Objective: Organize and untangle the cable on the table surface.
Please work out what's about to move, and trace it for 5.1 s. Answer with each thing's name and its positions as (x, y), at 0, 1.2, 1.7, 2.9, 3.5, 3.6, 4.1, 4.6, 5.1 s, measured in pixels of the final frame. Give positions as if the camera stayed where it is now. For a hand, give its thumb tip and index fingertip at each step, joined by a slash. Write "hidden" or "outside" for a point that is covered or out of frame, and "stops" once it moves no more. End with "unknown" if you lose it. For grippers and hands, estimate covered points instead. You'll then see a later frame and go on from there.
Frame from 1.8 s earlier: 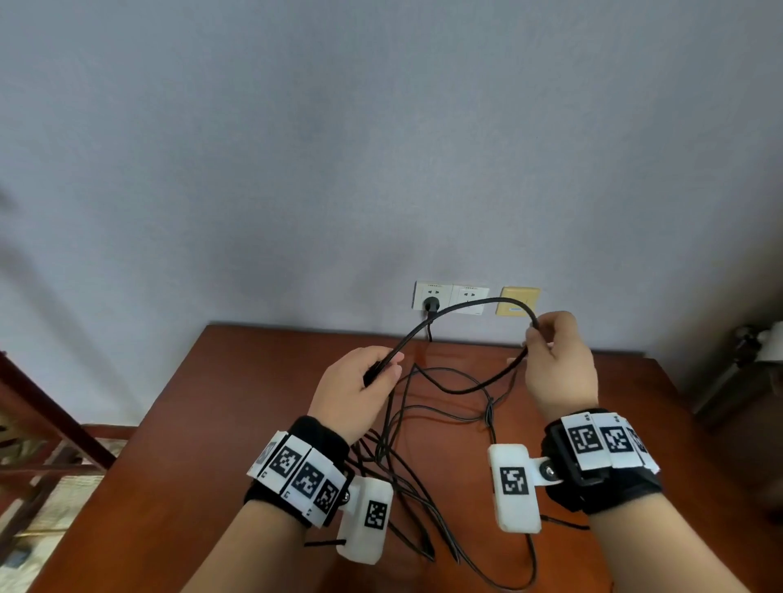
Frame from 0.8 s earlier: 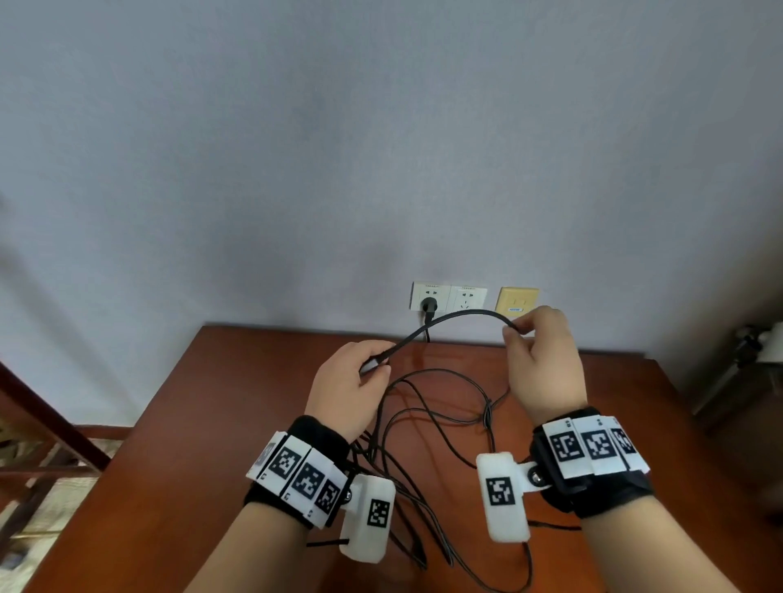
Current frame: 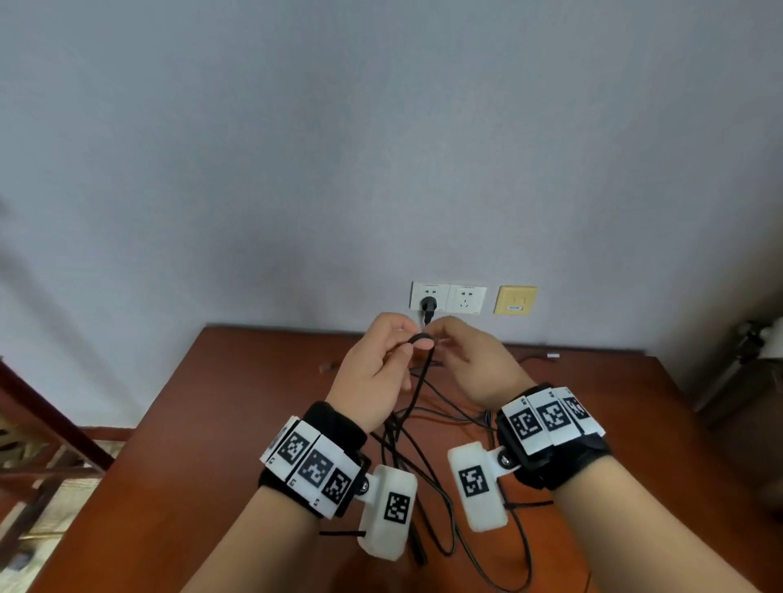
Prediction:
long black cable: (404, 422) (416, 422) (431, 416) (466, 399) (459, 384) (456, 383) (438, 437) (452, 423) (477, 430)
left hand: (402, 347)/(417, 336) (424, 335)/(441, 329) (387, 316)/(410, 303) (329, 297)/(343, 283) (346, 200)/(328, 233) (382, 221)/(351, 240) (459, 362)/(440, 360) (426, 354)/(415, 367) (358, 307)/(351, 325)
right hand: (441, 347)/(425, 336) (450, 386)/(438, 345) (473, 330)/(466, 335) (522, 301)/(511, 308) (504, 336)/(495, 338) (498, 342)/(494, 348) (464, 409)/(437, 412) (479, 372)/(481, 395) (515, 360)/(510, 373)

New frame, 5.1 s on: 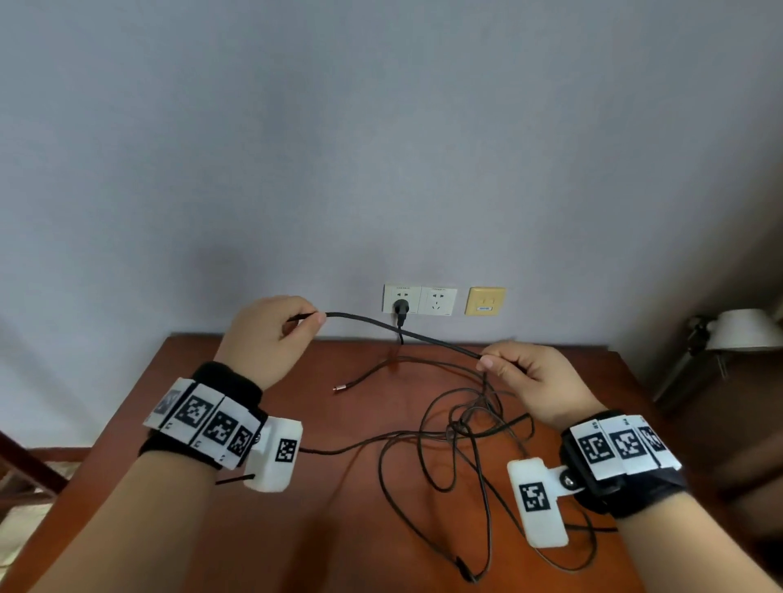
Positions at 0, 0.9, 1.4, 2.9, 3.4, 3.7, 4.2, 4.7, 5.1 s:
long black cable: (447, 430) (432, 433) (428, 434) (409, 432) (411, 431) (410, 431) (418, 431) (418, 429) (443, 431)
left hand: (326, 312)/(319, 330) (405, 349)/(397, 366) (324, 317)/(327, 334) (418, 354)/(406, 377) (381, 351)/(363, 373) (403, 356)/(413, 354) (415, 361)/(395, 368) (388, 345)/(381, 350) (442, 379)/(441, 353)
right hand: (482, 360)/(477, 373) (460, 365)/(467, 378) (484, 368)/(480, 378) (417, 364)/(416, 380) (447, 359)/(437, 366) (413, 360)/(401, 367) (456, 357)/(450, 366) (468, 349)/(462, 354) (438, 352)/(432, 352)

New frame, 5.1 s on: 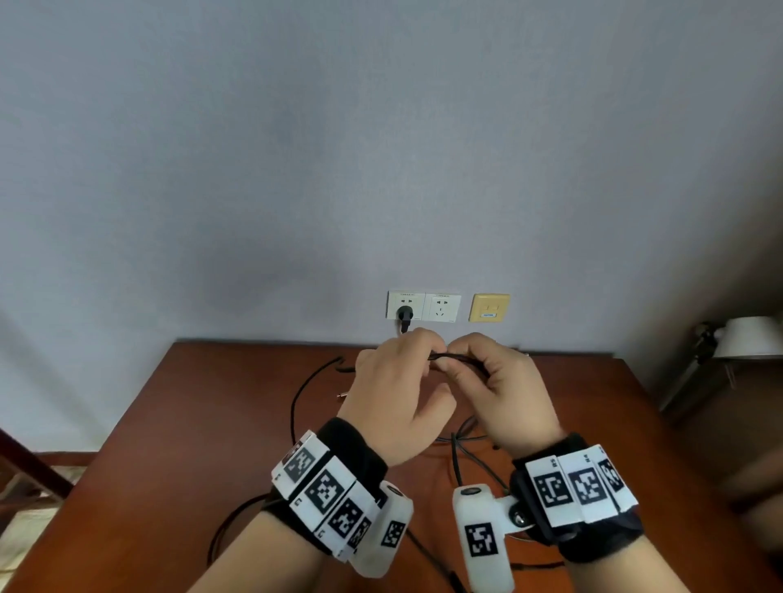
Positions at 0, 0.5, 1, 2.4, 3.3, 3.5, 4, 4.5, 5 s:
long black cable: (447, 439) (427, 437) (420, 437) (425, 438) (425, 435) (418, 435) stops
left hand: (445, 386)/(444, 361) (412, 361)/(389, 373) (373, 344)/(381, 345) (414, 367)/(414, 368) (382, 357)/(368, 371) (421, 373)/(425, 372) (410, 363)/(394, 377) (402, 364)/(405, 363) (421, 373)/(405, 389)
right hand: (441, 359)/(436, 359) (462, 371)/(458, 379) (445, 370)/(446, 390) (450, 367)/(439, 375) (447, 361)/(447, 381) (431, 364)/(433, 381) (443, 367)/(453, 384) (440, 362)/(447, 378) (444, 370)/(445, 389)

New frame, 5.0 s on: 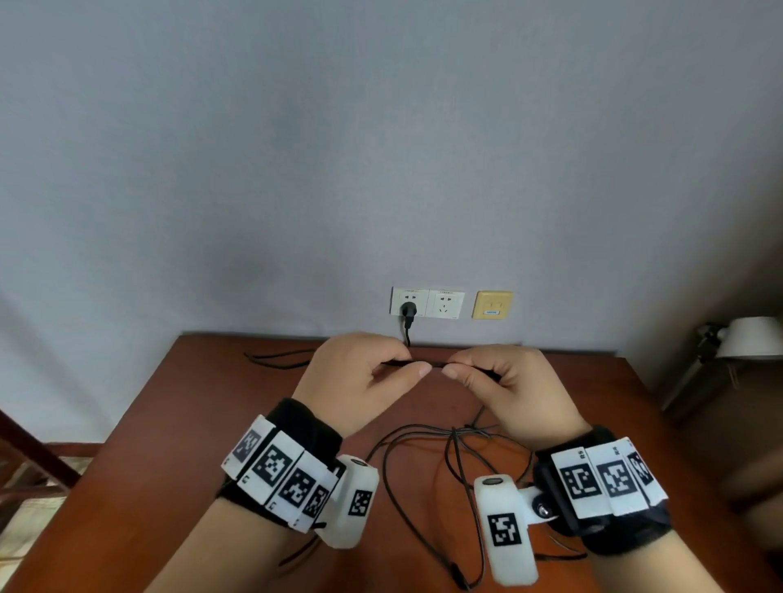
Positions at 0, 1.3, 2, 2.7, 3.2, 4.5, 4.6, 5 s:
long black cable: (422, 429) (420, 429) (417, 438) (415, 434) (415, 449) (415, 433) (416, 432) (409, 431)
left hand: (427, 365)/(411, 380) (425, 371)/(404, 375) (427, 352)/(424, 371) (377, 348)/(365, 367) (433, 349)/(413, 380) (431, 341)/(413, 353) (418, 341)/(393, 352) (364, 328)/(368, 325)
right hand: (450, 362)/(450, 382) (451, 369)/(449, 380) (429, 356)/(424, 370) (459, 359)/(453, 367) (429, 356)/(417, 364) (424, 366)/(439, 387) (430, 370)/(447, 389) (450, 357)/(459, 382)

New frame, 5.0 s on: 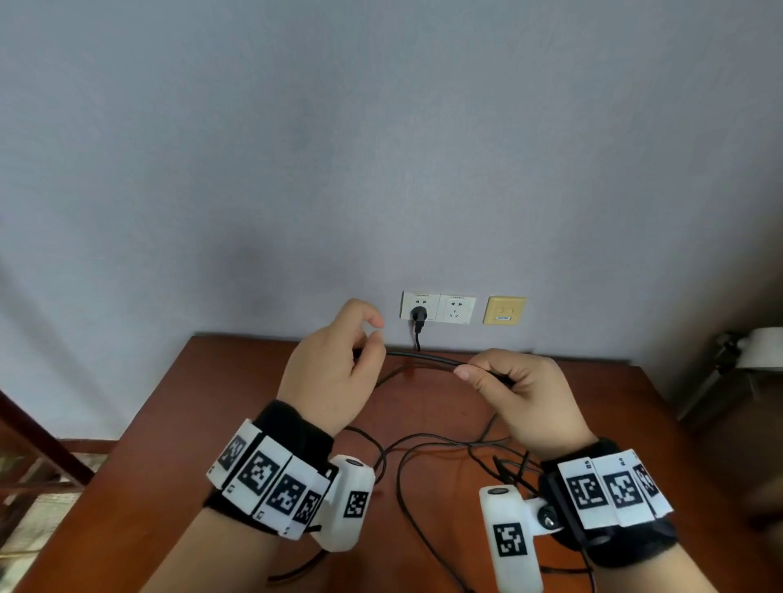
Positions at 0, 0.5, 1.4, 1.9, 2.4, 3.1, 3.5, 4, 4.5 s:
long black cable: (422, 440) (430, 444) (420, 440) (426, 442) (419, 440) (420, 423) (433, 419) (449, 417) (438, 437)
left hand: (378, 335)/(382, 332) (451, 361)/(445, 375) (385, 339)/(389, 348) (449, 354)/(429, 380) (425, 353)/(420, 367) (431, 343)/(410, 370) (403, 294)/(393, 331) (413, 297)/(393, 346) (442, 342)/(437, 335)
right hand: (465, 366)/(473, 391) (443, 365)/(444, 392) (467, 370)/(462, 386) (445, 372)/(448, 392) (432, 376)/(444, 402) (452, 389)/(445, 404) (442, 415)/(460, 440) (443, 350)/(441, 324) (442, 344)/(420, 323)

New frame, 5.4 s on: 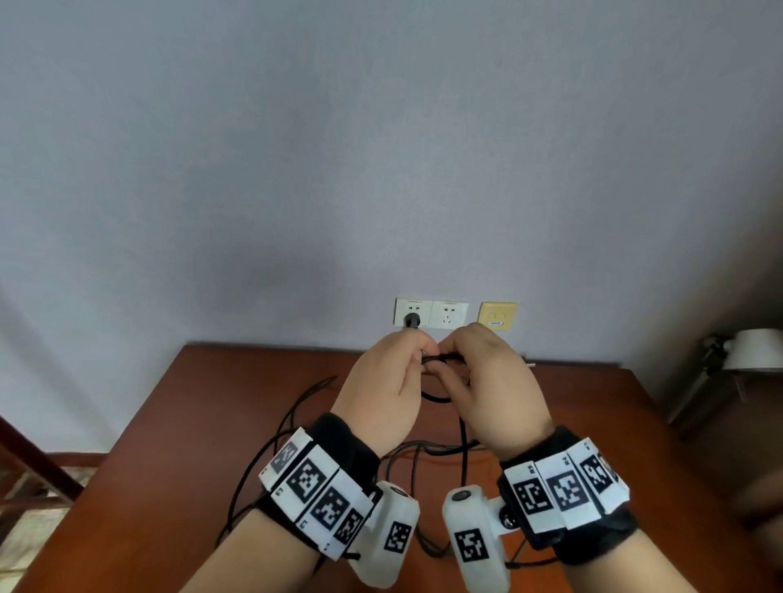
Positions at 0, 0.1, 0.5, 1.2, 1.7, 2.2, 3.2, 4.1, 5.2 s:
long black cable: (428, 445) (428, 445) (446, 420) (414, 422) (425, 427) (419, 424) (400, 440) (409, 439) (411, 438)
left hand: (417, 351)/(438, 357) (418, 353)/(440, 355) (413, 355)/(417, 363) (407, 351)/(399, 369) (433, 355)/(434, 365) (399, 348)/(415, 361) (413, 367)/(409, 375) (430, 368)/(409, 388) (435, 359)/(438, 364)
right hand: (430, 363)/(436, 357) (432, 358)/(442, 357) (485, 339)/(483, 332) (476, 340)/(479, 345) (434, 356)/(430, 355) (494, 331)/(497, 341) (523, 330)/(521, 331) (478, 339)/(462, 337) (441, 376)/(431, 364)

